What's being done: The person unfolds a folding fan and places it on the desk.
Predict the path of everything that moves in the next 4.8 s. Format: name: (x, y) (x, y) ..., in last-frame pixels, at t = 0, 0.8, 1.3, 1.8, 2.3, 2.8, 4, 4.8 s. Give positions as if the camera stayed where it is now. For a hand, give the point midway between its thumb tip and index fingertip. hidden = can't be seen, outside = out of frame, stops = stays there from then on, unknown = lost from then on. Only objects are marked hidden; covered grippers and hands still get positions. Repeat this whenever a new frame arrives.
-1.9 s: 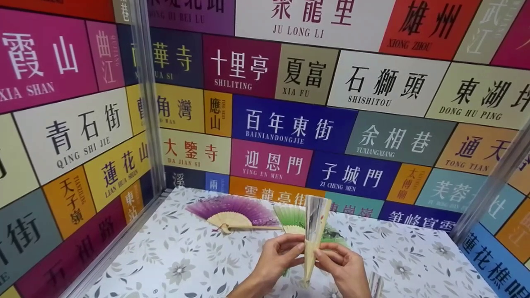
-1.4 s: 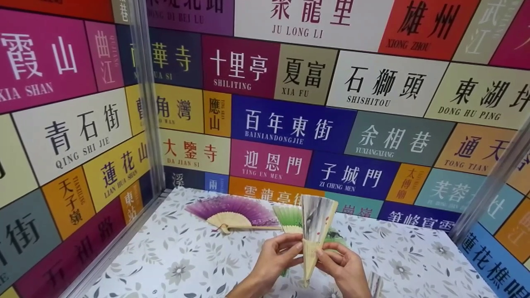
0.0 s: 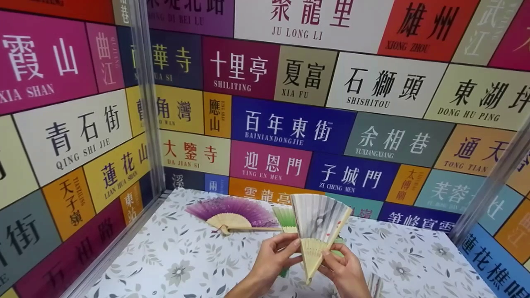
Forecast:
right hand: (329, 243) (331, 243) (332, 243) (336, 242) (338, 241) (340, 242) stops

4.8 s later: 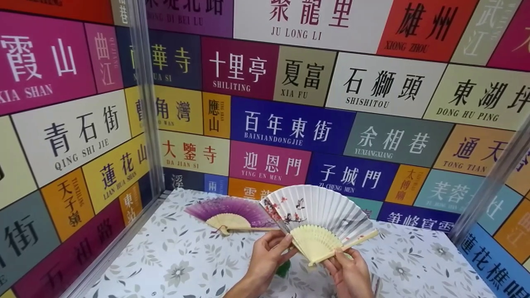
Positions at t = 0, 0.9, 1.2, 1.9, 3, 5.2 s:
white folding fan with red blossoms: (317, 222) (317, 220) (318, 218) (315, 216) (312, 215) (218, 265)
white folding fan with red blossoms: (376, 288) (376, 288) (376, 288) (376, 288) (376, 288) (361, 283)
left hand: (296, 230) (295, 229) (296, 231) (292, 229) (290, 227) (210, 278)
right hand: (343, 242) (347, 241) (348, 241) (347, 242) (345, 241) (367, 280)

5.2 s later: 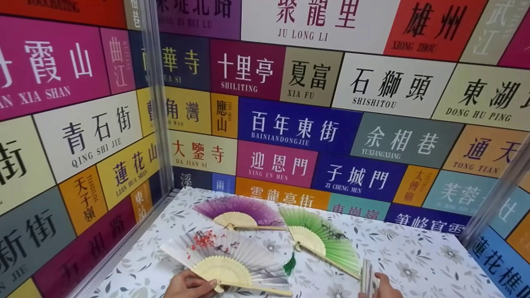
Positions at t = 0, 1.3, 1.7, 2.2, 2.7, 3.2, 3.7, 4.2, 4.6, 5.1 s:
white folding fan with red blossoms: (367, 283) (350, 251) (336, 238) (335, 231) (332, 231) (330, 231) (332, 229) stops
left hand: (217, 274) (250, 242) (301, 230) (337, 230) (332, 231) (329, 233) (327, 232) (324, 230) stops
right hand: (372, 280) (353, 245) (342, 236) (342, 231) (340, 233) (338, 235) (341, 236) (343, 237) (345, 237) (348, 237)

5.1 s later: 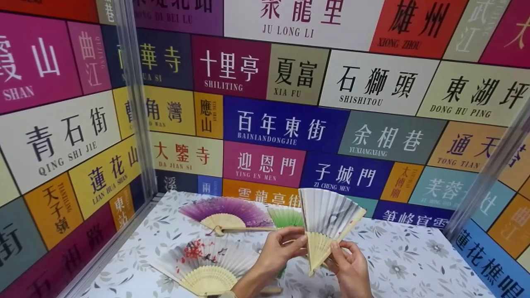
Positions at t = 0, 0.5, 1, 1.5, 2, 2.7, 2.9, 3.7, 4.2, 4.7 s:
white folding fan with red blossoms: (325, 228) (324, 225) (325, 224) (324, 222) (323, 221) (323, 219) (323, 219) (322, 217) (321, 216) hidden
left hand: (311, 230) (309, 229) (308, 228) (306, 226) (305, 225) (303, 226) stops
right hand: (338, 237) (342, 237) (344, 237) (347, 237) (346, 236) (349, 236) (350, 235) (352, 236) (355, 237) unknown

